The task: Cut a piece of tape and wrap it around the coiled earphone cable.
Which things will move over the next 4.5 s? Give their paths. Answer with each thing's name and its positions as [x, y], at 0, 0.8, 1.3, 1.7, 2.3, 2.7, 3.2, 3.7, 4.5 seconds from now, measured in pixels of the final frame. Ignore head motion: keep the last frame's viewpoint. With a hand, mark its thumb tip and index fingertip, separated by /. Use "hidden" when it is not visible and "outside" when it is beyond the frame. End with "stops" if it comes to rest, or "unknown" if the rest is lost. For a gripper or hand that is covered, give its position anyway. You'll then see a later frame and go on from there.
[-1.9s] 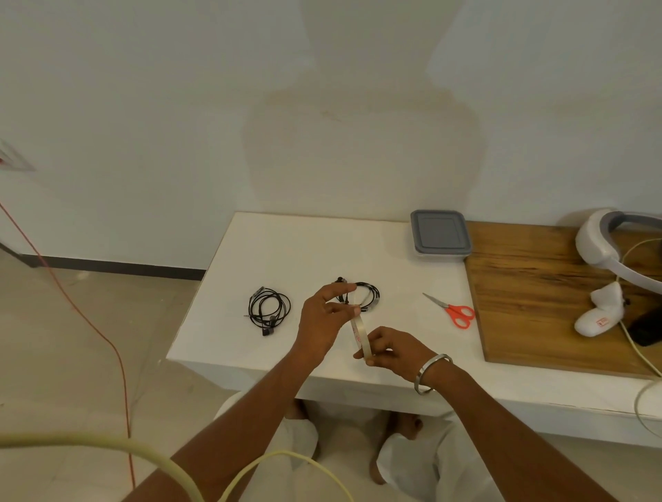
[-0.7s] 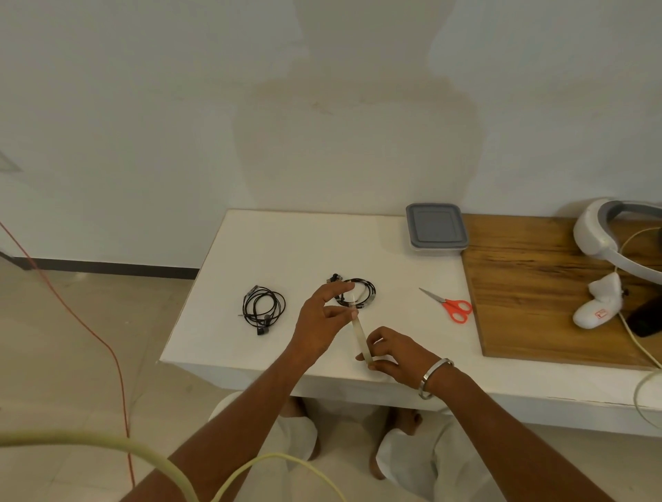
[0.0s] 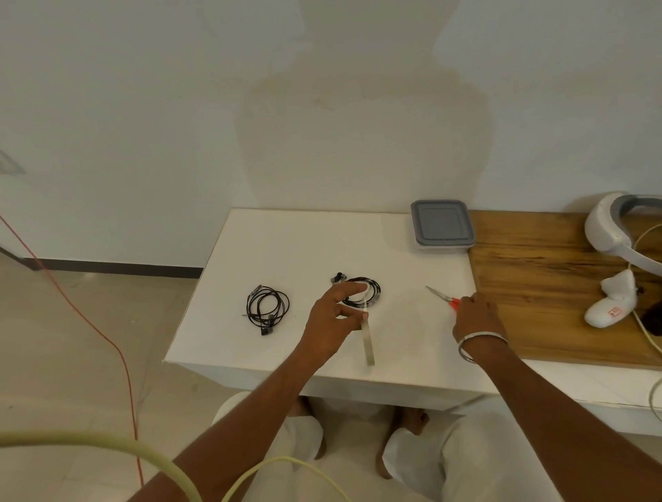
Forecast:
roll of clear tape: [368, 341] [364, 343] [354, 345] [342, 351] [339, 350] [357, 349] [378, 354] [401, 327] [432, 339]
red-handled scissors: [454, 303] [438, 312] [395, 328] [382, 336] [390, 323] [447, 315] [439, 313] stops
small piece of clear tape: hidden hidden hidden hidden [369, 288] [373, 282] [392, 286] [387, 273] hidden
left hand: [366, 317]/[366, 290] [366, 314]/[370, 288] [360, 316]/[368, 290] [358, 324]/[370, 297] [355, 323]/[369, 290] [367, 319]/[375, 282] [387, 323]/[394, 286] [391, 311]/[387, 274] [402, 331]/[389, 302]
right hand: [460, 312]/[463, 304] [436, 313]/[457, 311] [395, 346]/[397, 349] [378, 356]/[387, 358] [388, 338]/[400, 345] [449, 317]/[468, 326] [440, 313]/[452, 317] [410, 320]/[409, 320] [398, 360]/[414, 349]

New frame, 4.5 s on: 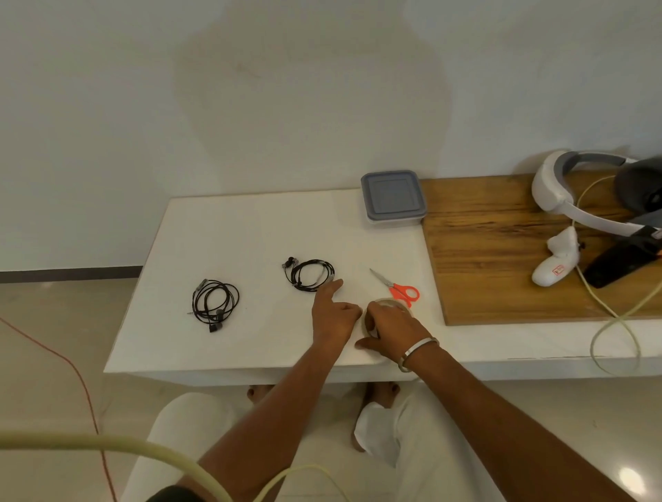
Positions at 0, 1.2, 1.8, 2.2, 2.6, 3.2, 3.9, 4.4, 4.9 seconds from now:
small piece of clear tape: hidden hidden hidden hidden [309, 274] [282, 275] [252, 286] [245, 283] [237, 288]
left hand: [357, 312]/[343, 283] [348, 309]/[340, 278] [323, 302]/[312, 270] [319, 306]/[309, 274] [308, 300]/[308, 273] [275, 298]/[282, 274] [241, 307]/[249, 286] [235, 297]/[241, 278] [226, 288]/[237, 281]
right hand: [354, 341]/[369, 328] [364, 301]/[369, 301] [361, 308]/[360, 298] [364, 308]/[360, 298] [333, 283]/[324, 275] [286, 268]/[281, 275] [263, 280]/[251, 282] [246, 287]/[247, 284] [242, 293]/[238, 285]

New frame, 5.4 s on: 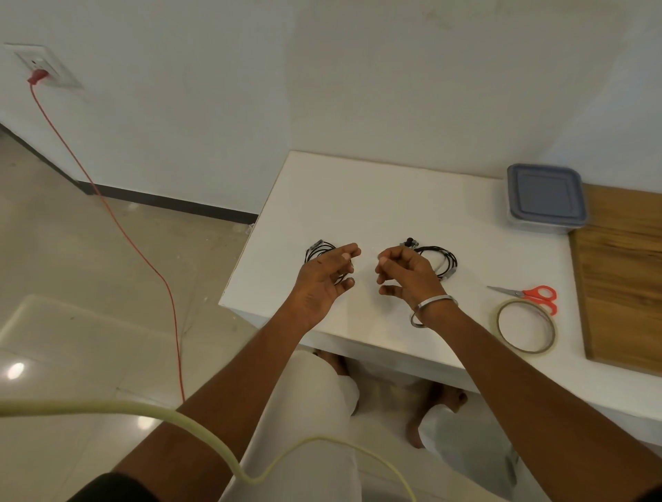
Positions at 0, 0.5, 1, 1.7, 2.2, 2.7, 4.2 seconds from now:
coiled black earphones: [323, 258] [323, 258] [323, 258] [323, 258] [330, 263] [329, 261] [364, 272]
small piece of clear tape: [379, 259] [368, 261] [345, 262] [342, 263] [372, 258] [377, 260] [373, 265]
left hand: [350, 256]/[357, 248] [364, 260]/[364, 254] [337, 256]/[341, 254] [336, 259]/[338, 257] [356, 282]/[334, 267] [318, 287]/[322, 280] [356, 267]/[373, 259]
right hand: [382, 261]/[378, 260] [371, 264]/[368, 264] [349, 262]/[346, 261] [347, 263]/[341, 266] [372, 260]/[370, 263] [378, 263]/[376, 267] [380, 266]/[380, 269]

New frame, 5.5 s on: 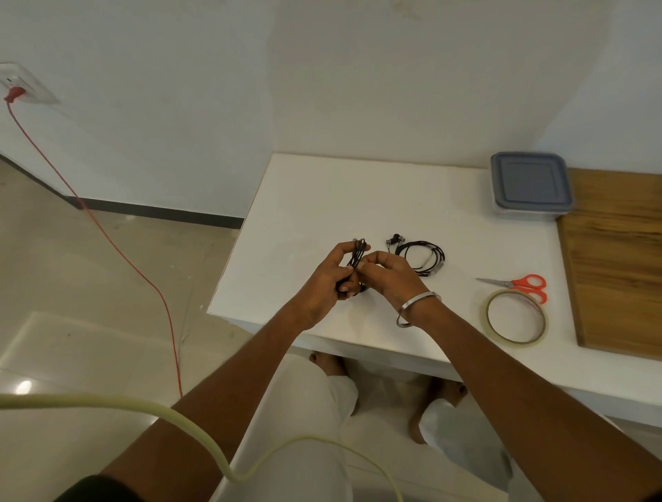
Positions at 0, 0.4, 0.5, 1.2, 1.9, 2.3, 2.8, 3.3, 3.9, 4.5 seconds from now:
small piece of clear tape: [358, 265] [357, 264] [356, 264] [362, 262] [369, 263] [364, 264] [363, 263] [365, 260] [369, 251] [375, 259]
left hand: [347, 269]/[367, 247] [348, 265]/[367, 245] [348, 266]/[366, 245] [352, 266]/[374, 247] [358, 274]/[376, 253] [356, 255]/[373, 253] [362, 265]/[371, 252] [363, 266]/[373, 250] [362, 254]/[382, 250] [339, 258]/[346, 258]
right hand: [358, 264]/[353, 270] [361, 262]/[352, 268] [365, 264]/[355, 266] [360, 265]/[356, 266] [365, 270]/[358, 268] [361, 270]/[350, 269] [359, 269]/[351, 266] [366, 265]/[356, 267] [367, 255]/[369, 245] [367, 267]/[369, 260]

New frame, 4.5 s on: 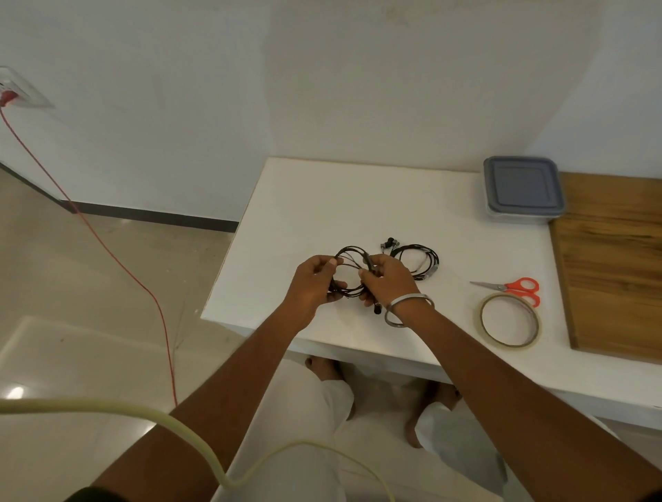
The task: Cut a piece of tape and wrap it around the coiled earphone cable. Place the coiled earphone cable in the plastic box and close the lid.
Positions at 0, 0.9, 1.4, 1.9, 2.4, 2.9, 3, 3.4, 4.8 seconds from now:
coiled black earphones: [352, 272] [339, 282] stops
clear plastic box: [521, 197] [521, 197] [521, 197] [522, 195] [471, 212] [413, 239] [410, 241] [418, 236] [419, 231]
grey square lid: [523, 186] [523, 186] [523, 186] [524, 185] [473, 202] [413, 231] [410, 233] [419, 226] [515, 201]
left hand: [333, 262]/[341, 262] [356, 244]/[352, 234] [469, 206]/[461, 193] [494, 206]/[478, 200] [439, 224]/[431, 220] [379, 256]/[375, 251] [374, 259]/[371, 254] [374, 261]/[380, 255] [378, 255]/[379, 254]
right hand: [361, 271]/[364, 264] [402, 254]/[399, 243] [517, 221]/[520, 196] [545, 212]/[554, 197] [495, 231]/[501, 215] [437, 262]/[440, 247] [435, 265]/[437, 250] [405, 260]/[406, 248] [565, 200]/[563, 202]

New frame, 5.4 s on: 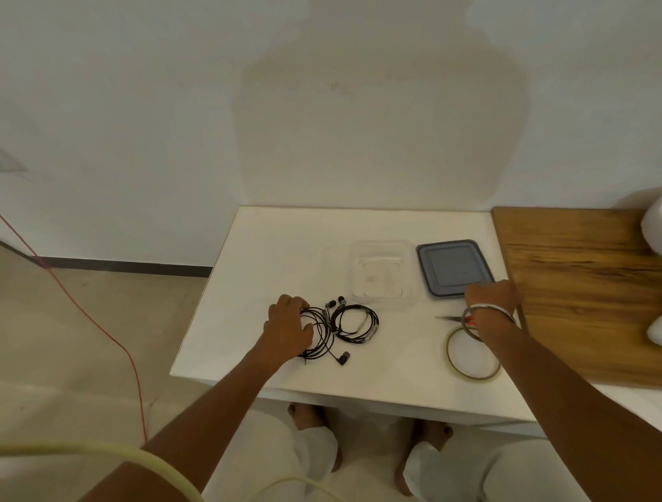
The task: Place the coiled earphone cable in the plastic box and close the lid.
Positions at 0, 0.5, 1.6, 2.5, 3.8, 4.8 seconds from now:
coiled black earphones: [314, 332] [315, 344] [376, 251] [384, 277] [380, 290] [380, 290]
coiled black earphones: [355, 322] [355, 322] [359, 330] [359, 334] [385, 253] [377, 284]
left hand: [309, 324]/[306, 308] [302, 325]/[301, 321] [351, 225]/[372, 216] [363, 275]/[364, 266] [347, 278]/[342, 264] [339, 278]/[338, 273]
right hand: [471, 290]/[489, 291] [404, 303]/[398, 298] [380, 318]/[378, 309] [382, 320]/[374, 313] [411, 243]/[398, 240] [436, 291]/[437, 283]

